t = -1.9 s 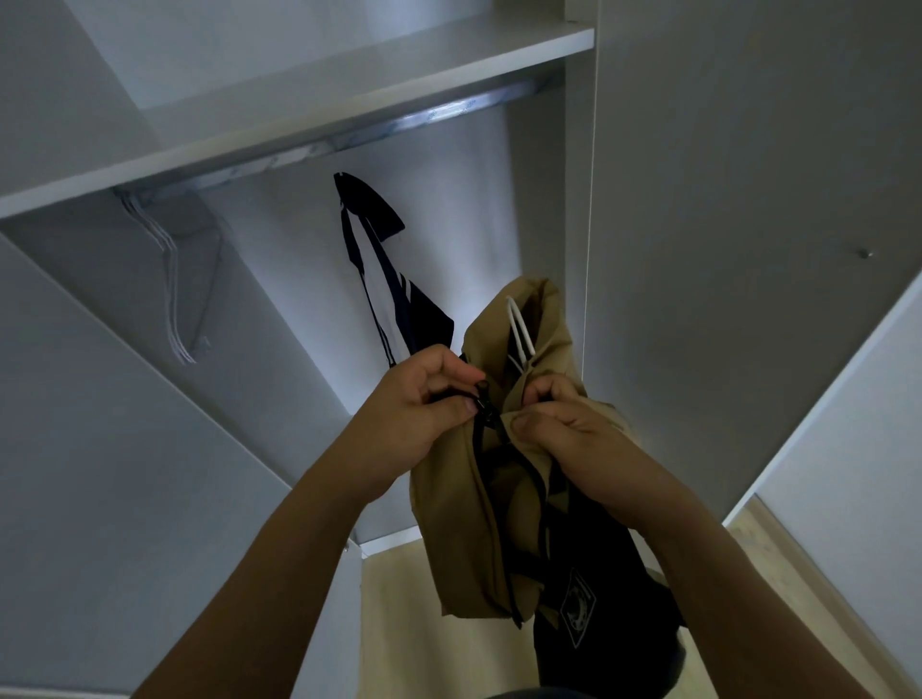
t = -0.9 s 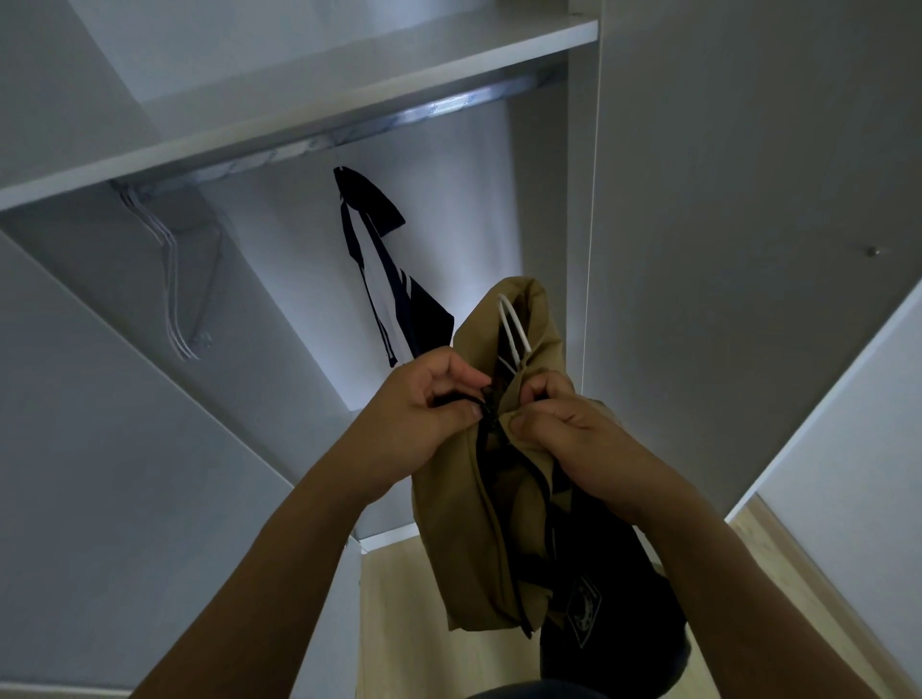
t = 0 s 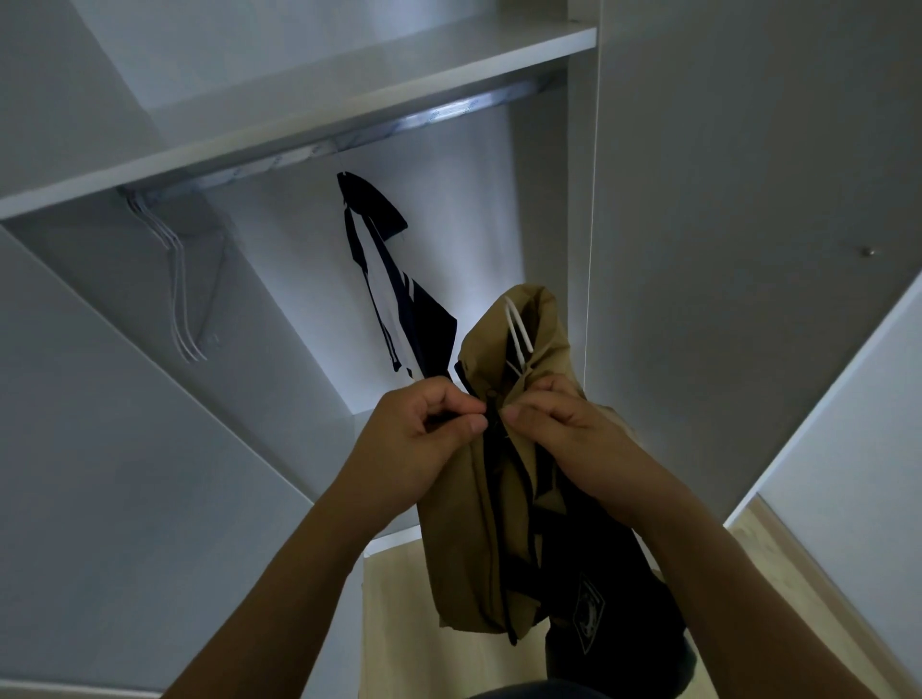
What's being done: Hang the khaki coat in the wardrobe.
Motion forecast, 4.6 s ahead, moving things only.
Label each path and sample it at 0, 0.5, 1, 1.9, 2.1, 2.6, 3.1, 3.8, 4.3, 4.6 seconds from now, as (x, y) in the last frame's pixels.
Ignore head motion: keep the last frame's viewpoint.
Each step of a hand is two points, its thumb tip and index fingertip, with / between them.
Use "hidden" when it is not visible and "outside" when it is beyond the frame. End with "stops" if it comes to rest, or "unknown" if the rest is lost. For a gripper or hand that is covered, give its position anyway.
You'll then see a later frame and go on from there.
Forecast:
khaki and black coat: (542, 504) (539, 510) (561, 487) (540, 493) (535, 494) (531, 497) (522, 474) (525, 473) (518, 471) (499, 476)
white hanger: (517, 343) (528, 344) (592, 322) (575, 327) (550, 327) (541, 332) (580, 301) (573, 277) (528, 272) (522, 234)
left hand: (478, 413)/(490, 409) (488, 429)/(475, 435) (510, 514)/(500, 522) (463, 342)/(465, 360) (471, 359)/(483, 364) (455, 363)/(461, 374) (383, 364)/(390, 389) (457, 393)/(450, 414) (475, 388)/(473, 405) (420, 424)/(399, 454)
right hand: (506, 405)/(501, 431) (508, 401)/(496, 419) (543, 366)/(531, 379) (507, 399)/(528, 435) (502, 395)/(508, 426) (511, 397)/(524, 428) (532, 353)/(539, 391) (531, 336)/(538, 366) (493, 335)/(506, 363) (488, 292)/(495, 320)

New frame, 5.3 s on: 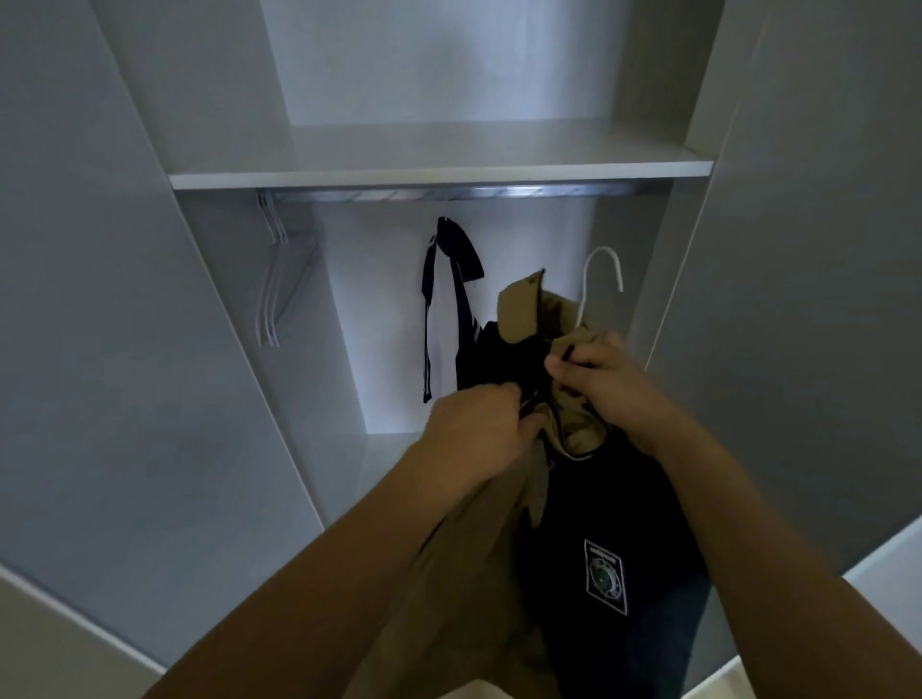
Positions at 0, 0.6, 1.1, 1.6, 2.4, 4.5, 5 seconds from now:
khaki and black coat: (547, 526) (555, 523) (544, 501) (548, 470) (508, 491) (382, 390) (422, 310)
white hanger: (582, 306) (587, 325) (574, 329) (583, 352) (502, 335) (356, 266) (405, 213)
left hand: (543, 408)/(512, 423) (514, 451)/(491, 473) (500, 451)/(487, 456) (469, 399)/(461, 393) (517, 288)/(498, 323) (328, 337)/(333, 351) (435, 311)/(420, 310)
right hand: (546, 359)/(550, 382) (571, 364)/(577, 377) (577, 327)/(570, 347) (585, 387)/(578, 339) (570, 373)/(565, 389) (406, 273)/(395, 278) (435, 231)/(427, 221)

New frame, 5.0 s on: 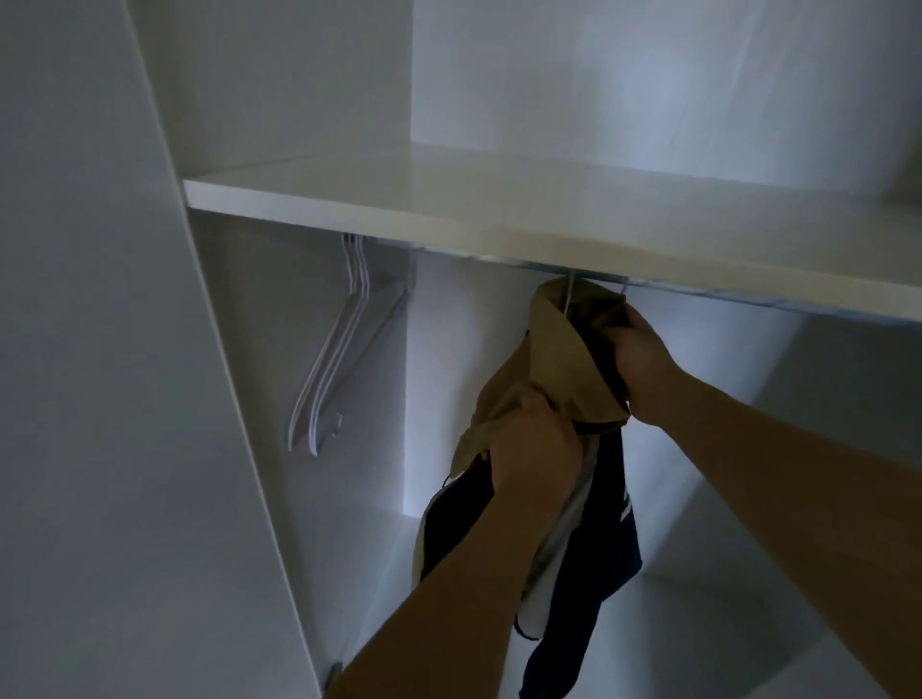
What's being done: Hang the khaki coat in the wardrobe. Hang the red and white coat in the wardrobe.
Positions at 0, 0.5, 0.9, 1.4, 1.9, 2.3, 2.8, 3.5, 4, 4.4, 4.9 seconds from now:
khaki and black coat: (521, 411) (525, 468) (509, 485) stops
white hanger: (569, 300) (550, 320) stops
left hand: (583, 477)/(559, 471) (572, 439)/(556, 419) (851, 661)/(814, 597) unknown
right hand: (604, 333)/(591, 312) (661, 424)/(646, 415) outside unknown

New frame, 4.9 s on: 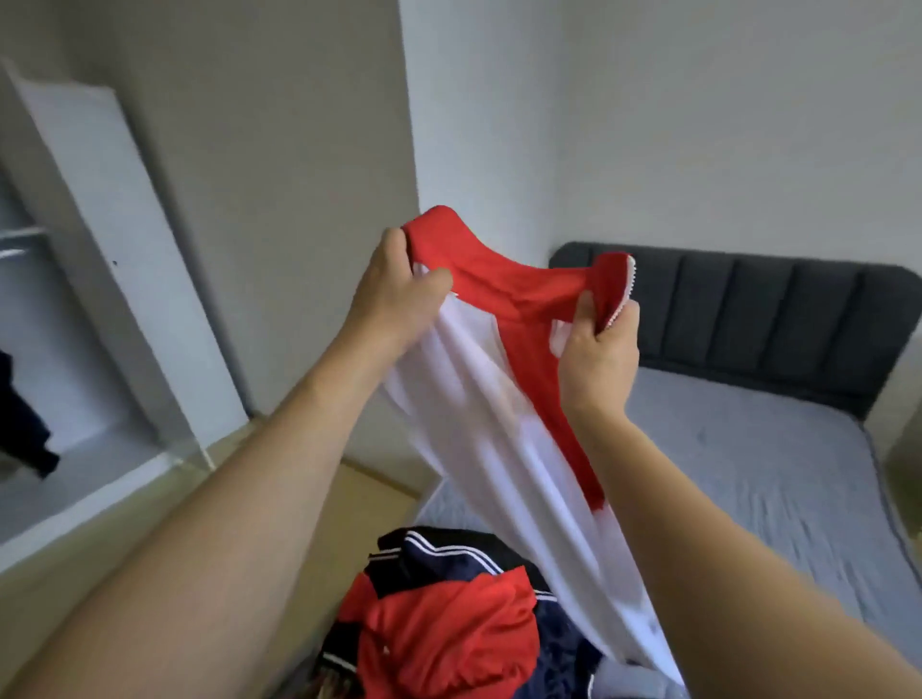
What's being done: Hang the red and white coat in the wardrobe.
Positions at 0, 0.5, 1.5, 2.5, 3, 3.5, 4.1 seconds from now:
red and white coat: (511, 418) (158, 416) (3, 362) outside outside outside outside
left hand: (433, 271)/(424, 260) (0, 311)/(10, 311) outside outside outside outside outside
right hand: (592, 294)/(591, 306) (157, 271)/(161, 271) outside outside outside outside outside

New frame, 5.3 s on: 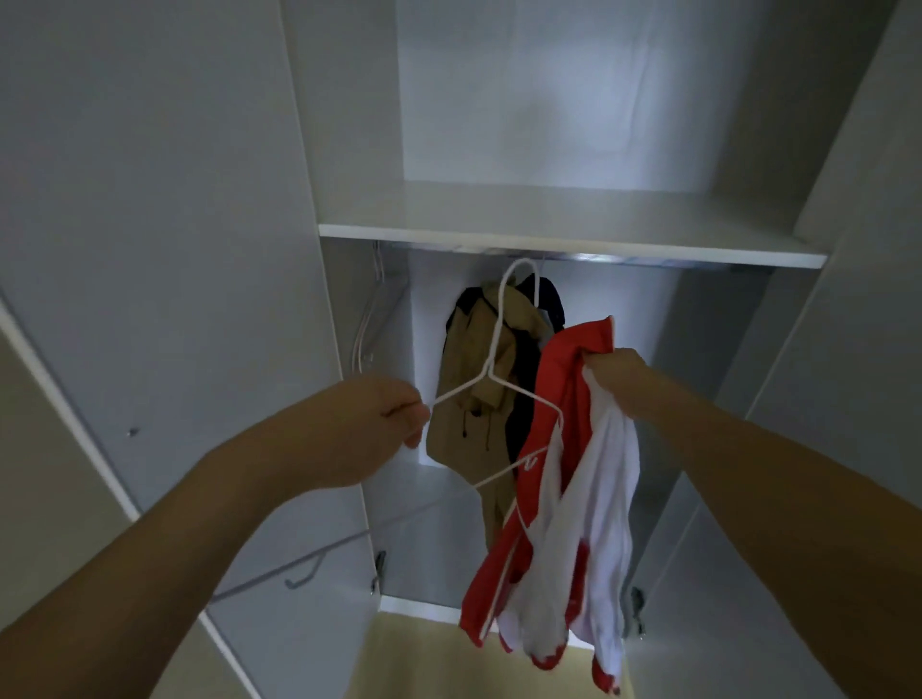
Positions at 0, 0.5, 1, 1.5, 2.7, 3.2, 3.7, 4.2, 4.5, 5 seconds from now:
red and white coat: (565, 504) (639, 495) (683, 518) (679, 519) (589, 469) (655, 542) (601, 591) (639, 571) (619, 614) (657, 650)
white hanger: (475, 411) (589, 407) (654, 351) (708, 355) (698, 216) (838, 348) (690, 417) (771, 456) (721, 487) (738, 516)
left hand: (418, 400)/(409, 441) (544, 419)/(534, 447) (543, 426)/(563, 428) (491, 419)/(499, 433) (584, 528)/(554, 505) (537, 430)/(538, 413) (625, 433)/(629, 430) (519, 474)/(521, 462) (632, 490)/(628, 492) (581, 528)/(572, 530)
right hand: (583, 349)/(589, 365) (633, 389)/(638, 404) (712, 284)/(716, 271) (760, 319)/(766, 284) (675, 286)/(673, 295) (738, 424)/(853, 341) (642, 490)/(648, 490) (703, 517)/(709, 502) (626, 601)/(653, 491) (659, 611)/(667, 541)

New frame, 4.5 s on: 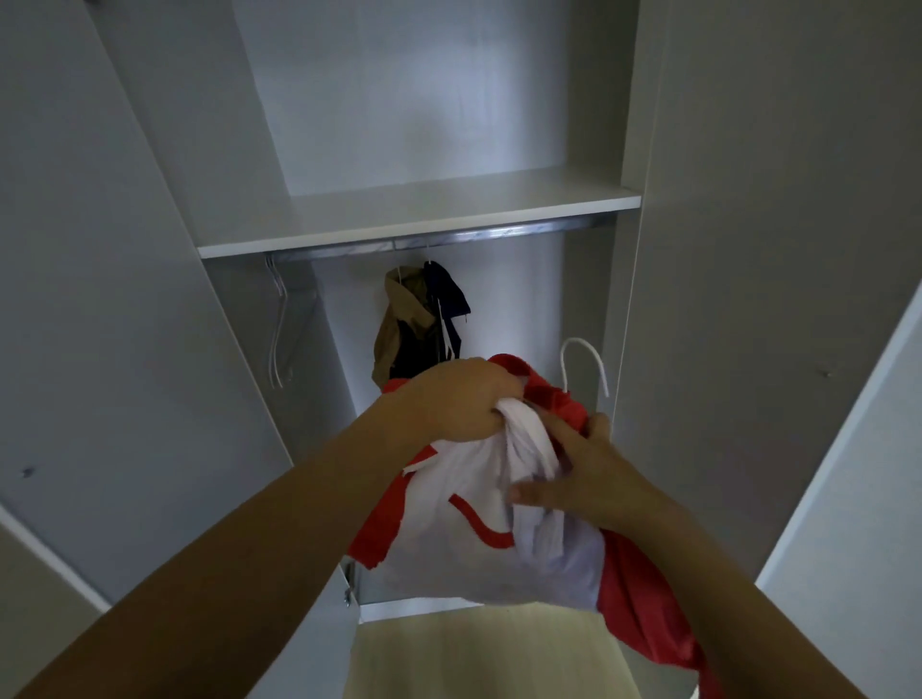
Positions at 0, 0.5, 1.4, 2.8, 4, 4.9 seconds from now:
red and white coat: (511, 504) (546, 523) (550, 546) (582, 562) (582, 627) (585, 640)
white hanger: (566, 382) (581, 400) (608, 427) (626, 447) (588, 466) (587, 474)
left hand: (505, 405)/(505, 409) (476, 450)/(472, 455) (493, 449)/(498, 459) (582, 476)/(588, 479) (557, 481)/(562, 477) (568, 516)/(581, 516)
right hand: (510, 490)/(524, 403) (533, 488)/(541, 438) (572, 466)/(558, 468) (591, 505)/(584, 490) (577, 517)/(554, 521) (575, 530)/(556, 530)

